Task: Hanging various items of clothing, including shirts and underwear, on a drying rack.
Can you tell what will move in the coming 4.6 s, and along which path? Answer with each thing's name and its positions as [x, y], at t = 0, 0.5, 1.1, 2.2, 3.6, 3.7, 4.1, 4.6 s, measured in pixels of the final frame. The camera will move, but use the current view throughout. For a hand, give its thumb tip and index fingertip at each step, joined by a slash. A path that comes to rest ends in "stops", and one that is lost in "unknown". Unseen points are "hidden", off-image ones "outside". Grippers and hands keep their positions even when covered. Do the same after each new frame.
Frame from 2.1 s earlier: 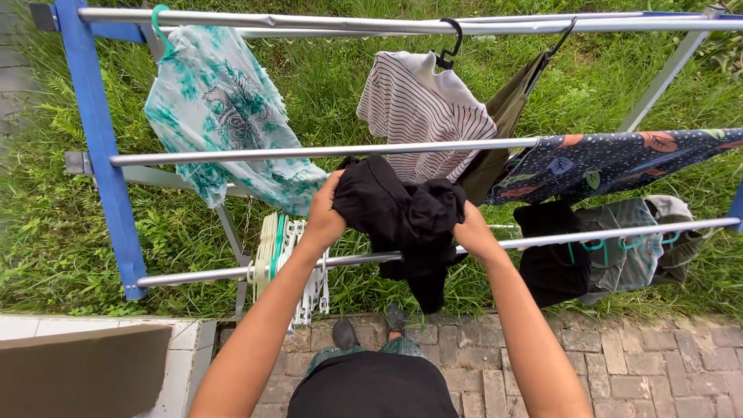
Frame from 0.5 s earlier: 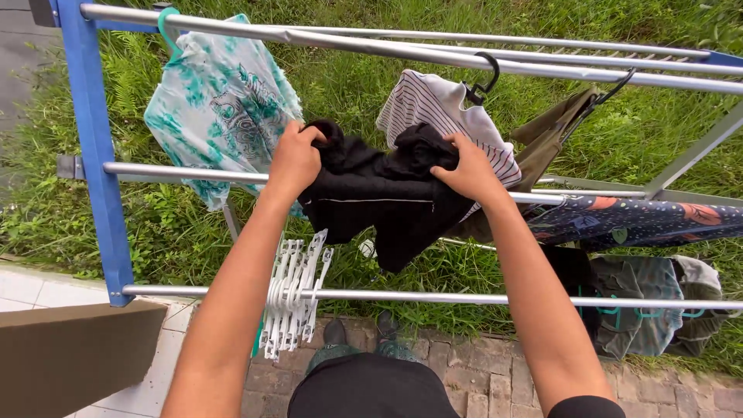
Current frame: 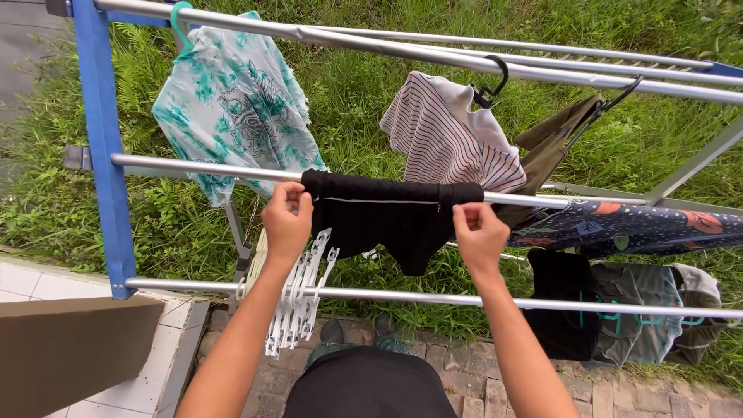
black shirt: [389, 212] [391, 221] [363, 194] [344, 181] [346, 179] [342, 180] [302, 131] [302, 131]
left hand: [304, 192]/[303, 187] [313, 207]/[307, 208] [195, 110]/[185, 110] [145, 123]/[142, 126] [181, 137]/[166, 122] [189, 153]/[170, 137] [255, 225]/[233, 203] [157, 393]/[108, 368]
right hand: [460, 204]/[463, 204] [456, 218]/[459, 218] [507, 134]/[512, 139] [511, 136]/[507, 142] [496, 169]/[507, 155] [486, 173]/[504, 155] [390, 206]/[398, 181] [185, 343]/[171, 308]

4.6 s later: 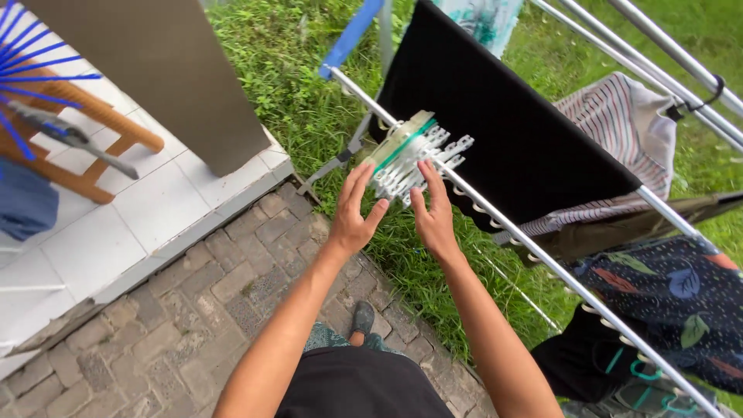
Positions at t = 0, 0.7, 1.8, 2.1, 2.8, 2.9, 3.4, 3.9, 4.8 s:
left hand: [386, 201]/[371, 164] [22, 331]/outside outside outside outside outside outside outside outside
right hand: [411, 189]/[421, 161] [45, 303]/[33, 271] outside outside outside outside outside outside outside

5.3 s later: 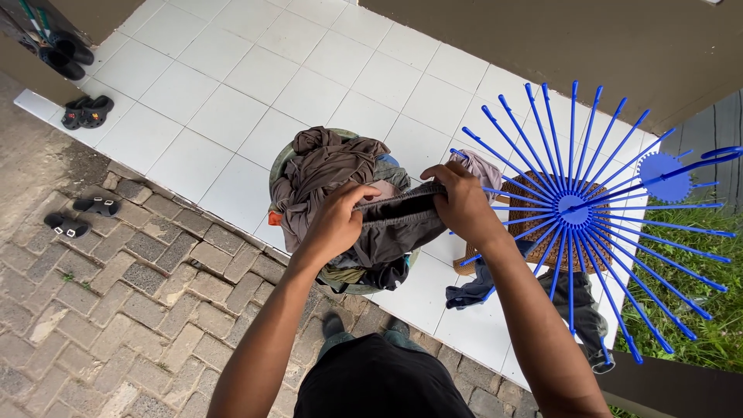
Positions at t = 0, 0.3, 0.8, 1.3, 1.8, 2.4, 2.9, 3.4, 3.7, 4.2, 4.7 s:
small gray pants: [392, 226] [372, 194] [390, 185] [393, 207] [413, 201] [396, 201] [335, 184] [337, 186] [366, 204] [391, 226] [385, 228]
left hand: [357, 217]/[379, 193] [311, 150]/[330, 134] [336, 171]/[352, 142] [351, 199]/[366, 174] [408, 218]/[413, 207] [386, 215]/[385, 220] [263, 160]/[290, 142] [271, 153]/[288, 144] [349, 182]/[357, 187] [396, 229]/[394, 214] [388, 212]/[376, 210]
right hand: [437, 196]/[422, 177] [465, 189]/[441, 170] [466, 162]/[444, 142] [436, 207]/[408, 195] [426, 188]/[412, 171] [413, 201]/[414, 162] [414, 223]/[414, 225] [465, 208]/[453, 211] [455, 226]/[451, 227] [415, 227]/[405, 210] [391, 251]/[390, 230]

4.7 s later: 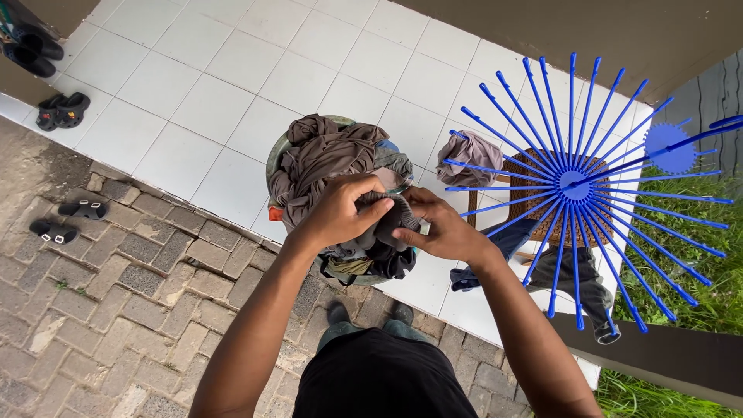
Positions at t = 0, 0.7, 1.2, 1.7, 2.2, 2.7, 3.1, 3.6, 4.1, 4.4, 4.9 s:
small gray pants: [389, 221] [421, 227] [493, 240] [617, 239] [618, 254] [596, 283] [600, 277] [684, 213] [647, 204] [648, 210] [577, 232]
left hand: [390, 204]/[377, 202] [401, 242]/[411, 196] [415, 242]/[421, 227] [446, 242]/[444, 233] [465, 246]/[466, 230] [589, 278]/[588, 255] [643, 300]/[632, 283] outside [668, 154]/[677, 157] [630, 183]/[633, 182] [543, 214]/[542, 212]
right hand: [395, 242]/[392, 221] [446, 227]/[436, 224] [577, 245]/[552, 227] outside/[725, 214] [736, 242]/[710, 228] [615, 287]/[618, 278] [578, 275]/[590, 248] [606, 284]/[611, 241] [662, 236]/[663, 230] [706, 238]/[710, 232] [616, 257]/[614, 253]

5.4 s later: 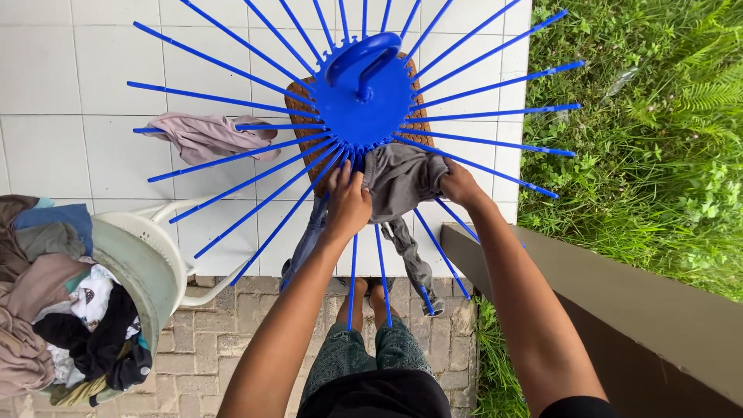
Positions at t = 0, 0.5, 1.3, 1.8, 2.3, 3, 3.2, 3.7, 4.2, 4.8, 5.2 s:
small gray pants: [401, 178] [371, 184] [411, 192] [536, 182] [534, 178] [525, 174] [503, 146] [499, 155] [497, 120] [477, 143] [466, 137]
left hand: [365, 190]/[361, 174] [336, 191]/[331, 177] [355, 165]/[366, 157] [549, 152]/[557, 146] [527, 168]/[532, 155] [505, 183]/[498, 180] [493, 168]/[486, 168] [478, 168]/[472, 168] [478, 164]/[474, 162] [447, 134]/[441, 132] [430, 114]/[423, 112]
right hand: [442, 174]/[445, 156] [412, 186]/[404, 173] [492, 199]/[484, 189] [554, 197]/[573, 186] [569, 162]/[554, 163] [561, 165]/[559, 154] [553, 136]/[551, 126] [530, 132]/[536, 133] [479, 136]/[487, 139] [510, 129]/[510, 128] [516, 126]/[505, 116]

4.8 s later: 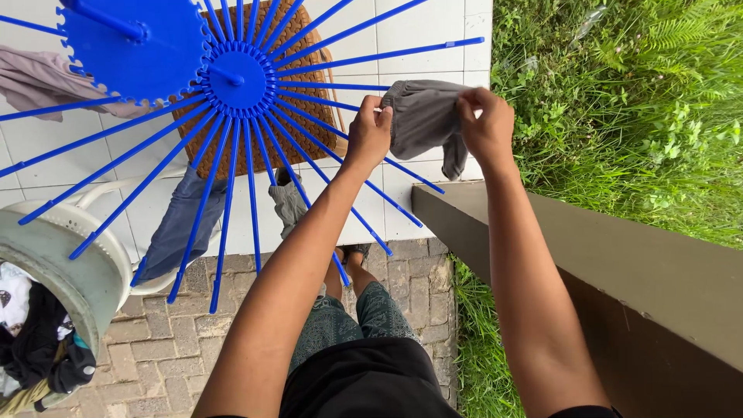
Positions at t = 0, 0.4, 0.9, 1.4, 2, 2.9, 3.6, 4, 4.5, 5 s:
small gray pants: [424, 116] [409, 110] [407, 113] [401, 114] [395, 114] [395, 114] [382, 105] [376, 111] stops
left hand: [390, 107]/[385, 106] [369, 86]/[363, 84] [371, 105]/[364, 102] [352, 103]/[347, 99] [361, 114]/[355, 111] [357, 113]/[352, 112] [351, 116]/[346, 114] [325, 114]/[324, 114] stops
right hand: [457, 99]/[457, 97] [461, 96]/[449, 85] [439, 93]/[441, 91] [453, 131]/[453, 129] [420, 107]/[423, 102] [421, 108]/[418, 101] [395, 92]/[391, 88] [448, 99]/[448, 96] [400, 95]/[394, 88] [420, 92]/[426, 97]

